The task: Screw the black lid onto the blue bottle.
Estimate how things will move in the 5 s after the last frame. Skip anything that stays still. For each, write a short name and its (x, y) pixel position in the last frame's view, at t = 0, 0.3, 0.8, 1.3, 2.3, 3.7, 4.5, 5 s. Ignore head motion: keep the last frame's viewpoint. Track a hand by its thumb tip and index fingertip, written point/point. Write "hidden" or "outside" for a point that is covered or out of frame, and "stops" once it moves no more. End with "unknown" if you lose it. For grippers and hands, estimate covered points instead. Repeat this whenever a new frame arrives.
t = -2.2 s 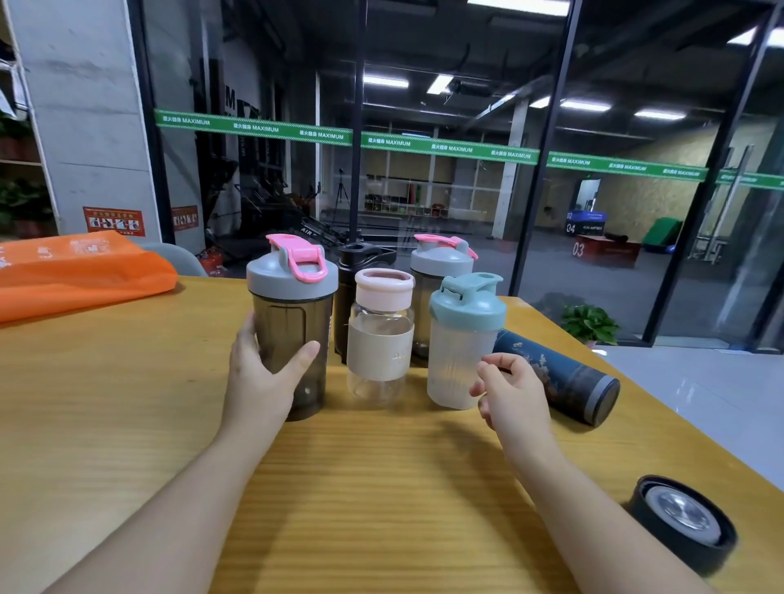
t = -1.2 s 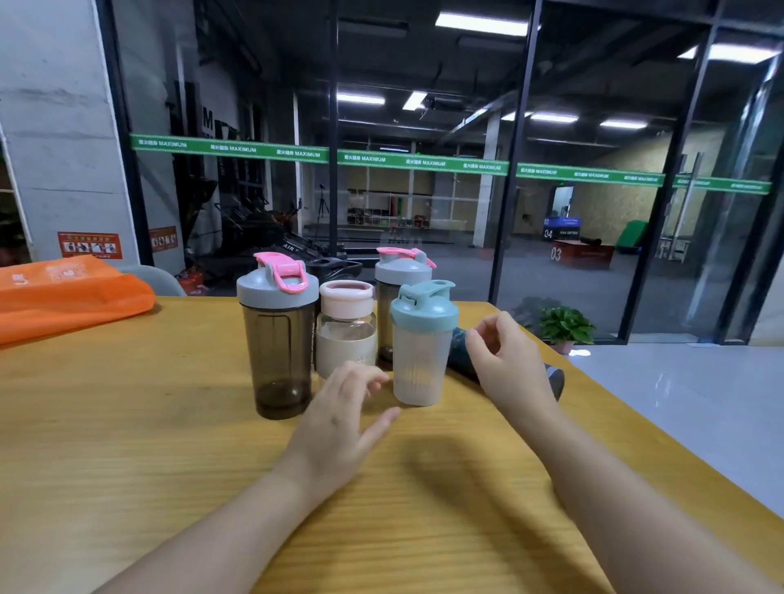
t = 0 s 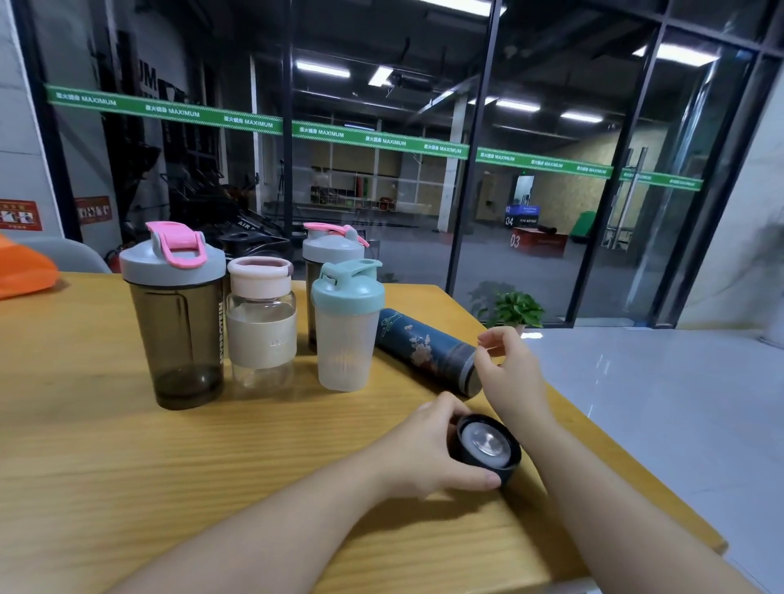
blue floral thermos bottle: (424, 350) (427, 346) (440, 344) (451, 322) (360, 368) (346, 379) (349, 374) (351, 373)
dark round thermos lid: (485, 448) (415, 405) (304, 386) (294, 380) (242, 374) (242, 390) (240, 377) (245, 378)
left hand: (497, 482)/(475, 421) (430, 436)/(414, 382) (323, 413)/(320, 359) (315, 393)/(306, 348) (256, 391)/(262, 342) (258, 379)/(271, 383) (260, 412)/(264, 343) (236, 376)/(273, 369)
right hand: (478, 345)/(477, 337) (438, 361)/(476, 325) (468, 342)/(485, 352) (517, 344)/(492, 356) (452, 342)/(438, 361) (447, 351)/(431, 363) stops

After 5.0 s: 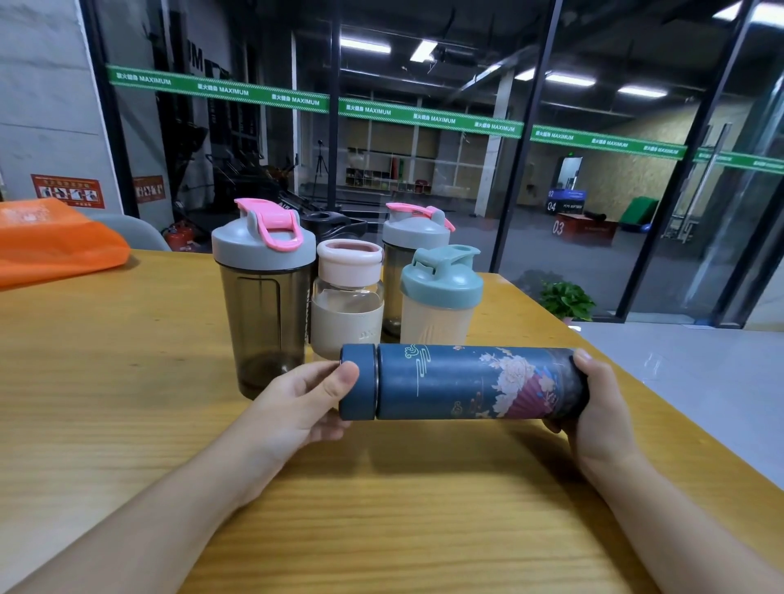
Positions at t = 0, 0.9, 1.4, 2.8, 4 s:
dark round thermos lid: (358, 381) (358, 387) (363, 383) (357, 399) (357, 398)
left hand: (358, 381)/(369, 366) (353, 383)/(348, 337) (365, 403)/(365, 354) (383, 433)/(375, 366) (395, 440)/(374, 365)
right hand: (571, 354)/(550, 375) (566, 350)/(541, 373) (569, 349)/(544, 372) (553, 350)/(529, 376) (561, 352)/(542, 374)

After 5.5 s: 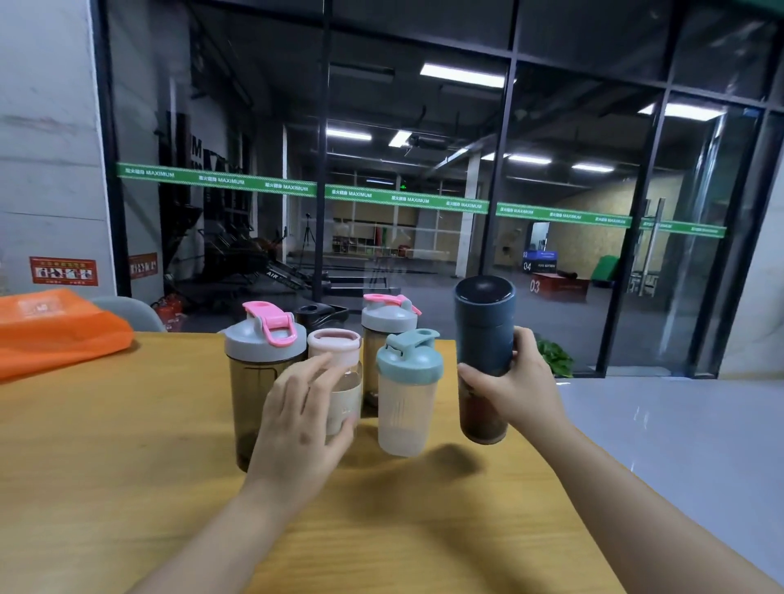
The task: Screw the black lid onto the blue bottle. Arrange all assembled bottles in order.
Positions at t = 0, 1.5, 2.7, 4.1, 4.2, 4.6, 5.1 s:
brown shaker bottle with gray and pink lid: (260, 386) (260, 386) (322, 372) (494, 408) (495, 409) (497, 401) (500, 382)
left hand: (348, 412)/(339, 362) (285, 432)/(225, 375) (330, 452)/(278, 387) (342, 446)/(330, 399) (339, 444)/(325, 399) (340, 425)/(331, 386) (381, 302)/(366, 263)
right hand: (459, 368)/(493, 335) (458, 354)/(496, 346) (338, 277)/(357, 274) (486, 332)/(475, 319) (487, 333)/(476, 322) (475, 337)/(479, 327) (478, 345)/(485, 326)

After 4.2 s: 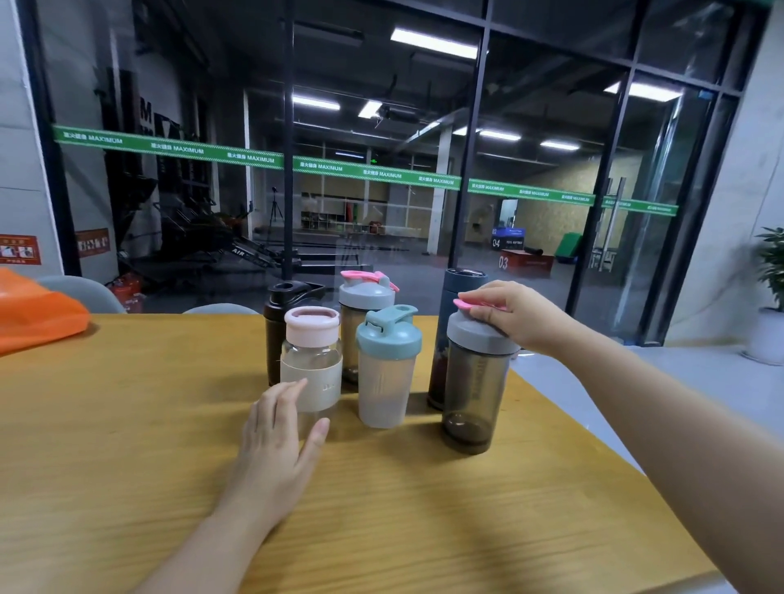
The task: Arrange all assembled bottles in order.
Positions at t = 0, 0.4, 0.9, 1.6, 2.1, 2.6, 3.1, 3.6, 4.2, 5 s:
brown shaker bottle with gray and pink lid: (475, 380) (478, 373) (481, 354) (476, 326) (495, 341) stops
brown shaker bottle with gray and pink lid: (355, 328) (355, 328) (355, 328) (358, 324) (376, 249) (381, 217) (435, 287) (499, 361) (531, 407) (536, 419)
left hand: (322, 420)/(305, 377) (323, 401)/(312, 364) (359, 278)/(343, 239) (366, 275)/(355, 266) (372, 192)/(369, 176) (387, 104)/(379, 99) (447, 169)/(436, 153) (422, 283)/(417, 257) (389, 352)/(404, 323) (374, 355)/(404, 330)
right hand: (465, 307)/(454, 297) (454, 312)/(457, 302) (457, 319)/(463, 301) (474, 304)/(462, 299) (479, 284)/(490, 244) (410, 166)/(448, 102) (420, 242)/(454, 172) (499, 331)/(529, 256) (527, 384)/(554, 308) (564, 371)/(554, 309)

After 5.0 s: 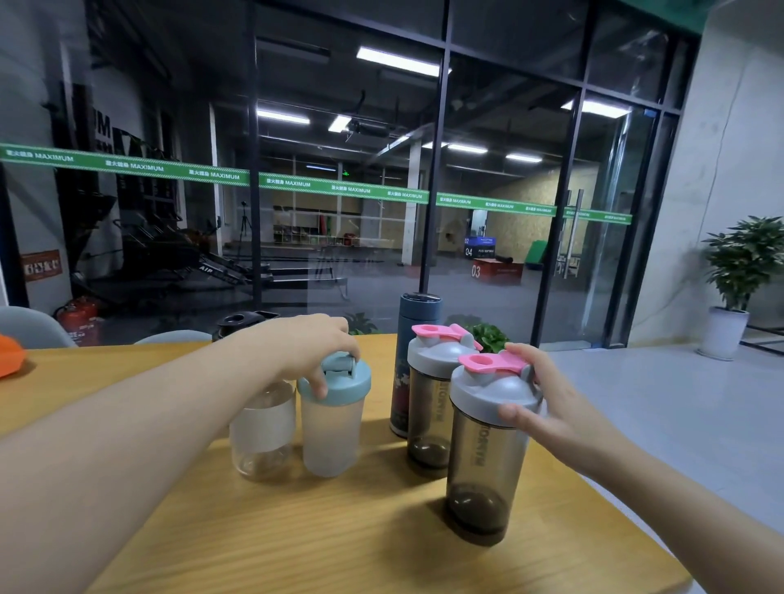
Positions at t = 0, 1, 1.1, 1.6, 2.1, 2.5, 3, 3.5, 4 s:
frosted shaker bottle with teal lid: (332, 413) (349, 425) (349, 427) (353, 442) (393, 471) stops
glass bottle with pink lid and beige sleeve: (263, 423) (263, 423) (263, 423) (263, 423) (263, 423) (263, 423) (264, 416) (297, 400) (321, 396)
black sport bottle: (235, 328) (235, 328) (235, 328) (235, 328) (235, 328) (235, 328) (235, 328) (235, 328) (223, 348)
left hand: (326, 391)/(358, 361) (373, 389)/(386, 350) (373, 383)/(385, 357) (383, 387)/(376, 361) (429, 399)/(407, 377) (390, 341)/(382, 341) (311, 364)/(271, 333) (295, 370)/(322, 364) (264, 342)/(256, 321)
right hand: (502, 410)/(499, 338) (428, 312)/(429, 331) (430, 314)/(428, 332) (414, 326)/(415, 331) (421, 311)/(417, 314) (422, 312)/(418, 314) (412, 308)/(408, 318) (330, 353)/(305, 320) (327, 384)/(307, 342)

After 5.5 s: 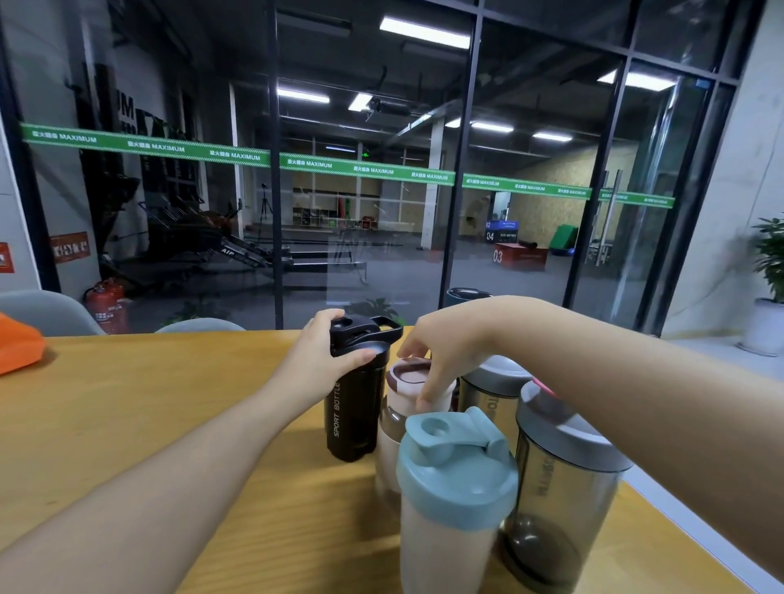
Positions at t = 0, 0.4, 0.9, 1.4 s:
black sport bottle: (355, 392) (364, 394) (374, 392) (379, 392)
left hand: (372, 347)/(344, 307) (382, 357)/(358, 312) (386, 359)/(362, 314) (385, 348)/(372, 316)
right hand: (408, 405)/(397, 365) (413, 339)/(389, 321) (486, 299)/(455, 304) (485, 316)/(464, 330)

